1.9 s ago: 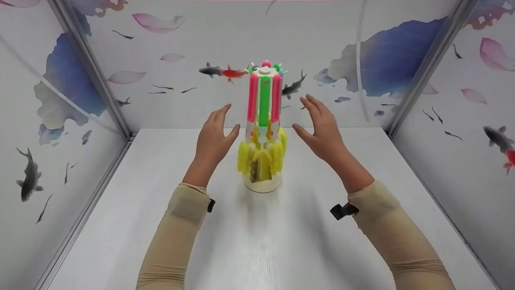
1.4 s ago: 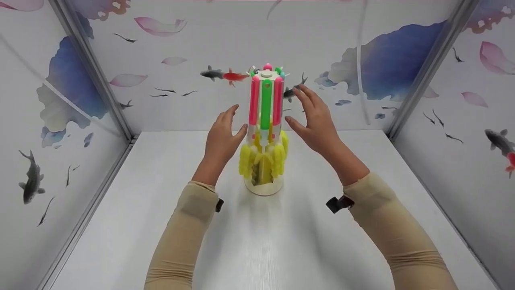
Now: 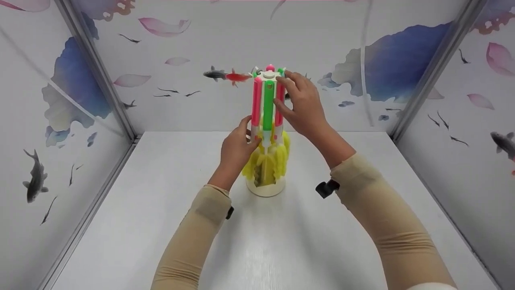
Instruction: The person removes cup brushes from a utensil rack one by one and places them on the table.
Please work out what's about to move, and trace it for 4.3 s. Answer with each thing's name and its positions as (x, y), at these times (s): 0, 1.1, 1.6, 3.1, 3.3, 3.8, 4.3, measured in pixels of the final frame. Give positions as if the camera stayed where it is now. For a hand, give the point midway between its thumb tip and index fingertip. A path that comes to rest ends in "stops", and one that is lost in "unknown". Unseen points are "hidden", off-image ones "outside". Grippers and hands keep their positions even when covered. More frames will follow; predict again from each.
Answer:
pink-handled sponge cup brush: (255, 129) (250, 129) (248, 128) (243, 127) (242, 127) (242, 131) (232, 140)
left hand: (261, 129) (255, 129) (252, 128) (247, 127) (247, 128) (246, 131) (235, 140)

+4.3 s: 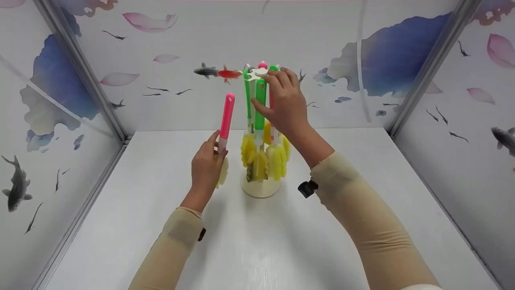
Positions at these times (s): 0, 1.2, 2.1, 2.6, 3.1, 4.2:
pink-handled sponge cup brush: (224, 141) (178, 153) (170, 171) (174, 175) (177, 181) (178, 185)
left hand: (227, 141) (184, 152) (176, 169) (180, 174) (184, 179) (185, 183)

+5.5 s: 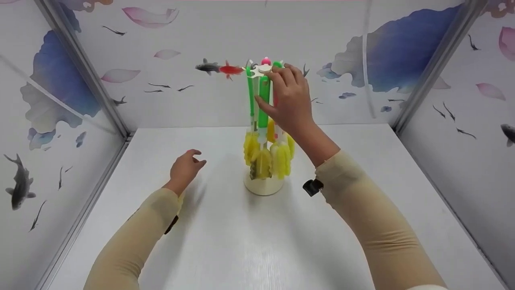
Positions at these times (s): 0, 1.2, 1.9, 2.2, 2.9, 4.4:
green-handled sponge cup brush: (262, 131) (262, 131) (262, 131) (262, 131) (261, 131) (253, 139)
left hand: (208, 159) (232, 150) (254, 152) (259, 148) (265, 139) (257, 146)

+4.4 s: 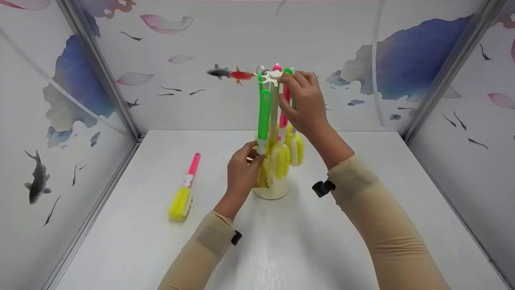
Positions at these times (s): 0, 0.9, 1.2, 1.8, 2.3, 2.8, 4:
green-handled sponge cup brush: (262, 143) (232, 151) (224, 155) (214, 164) (213, 170) (214, 176) (214, 179)
left hand: (266, 150) (237, 159) (229, 163) (220, 171) (218, 175) (219, 178) (219, 181)

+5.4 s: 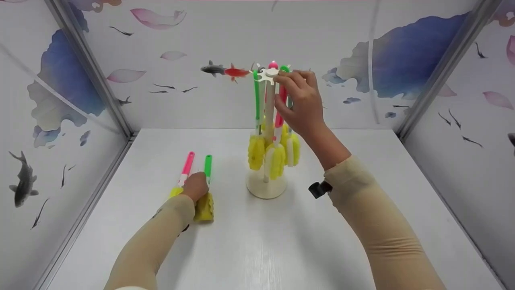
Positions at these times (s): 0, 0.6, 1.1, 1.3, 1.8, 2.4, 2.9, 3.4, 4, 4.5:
left hand: (211, 186) (211, 184) (206, 178) (206, 177) (209, 172) (225, 172) (238, 171) (247, 171) stops
right hand: (277, 88) (277, 87) (277, 86) (277, 87) (279, 88) (278, 86) (279, 83) (284, 80) (275, 81) (276, 82)

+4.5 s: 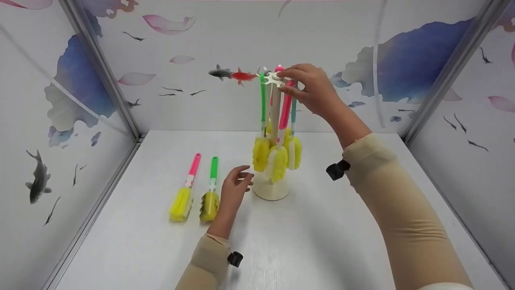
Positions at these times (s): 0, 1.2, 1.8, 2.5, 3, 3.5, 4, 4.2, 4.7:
cream utensil rack: (274, 139) (285, 138) (290, 137) stops
left hand: (255, 170) (267, 164) (272, 151) (280, 141) (284, 132) (284, 133) (283, 135) (283, 135) (278, 139)
right hand: (282, 85) (288, 82) (296, 79) (302, 81) stops

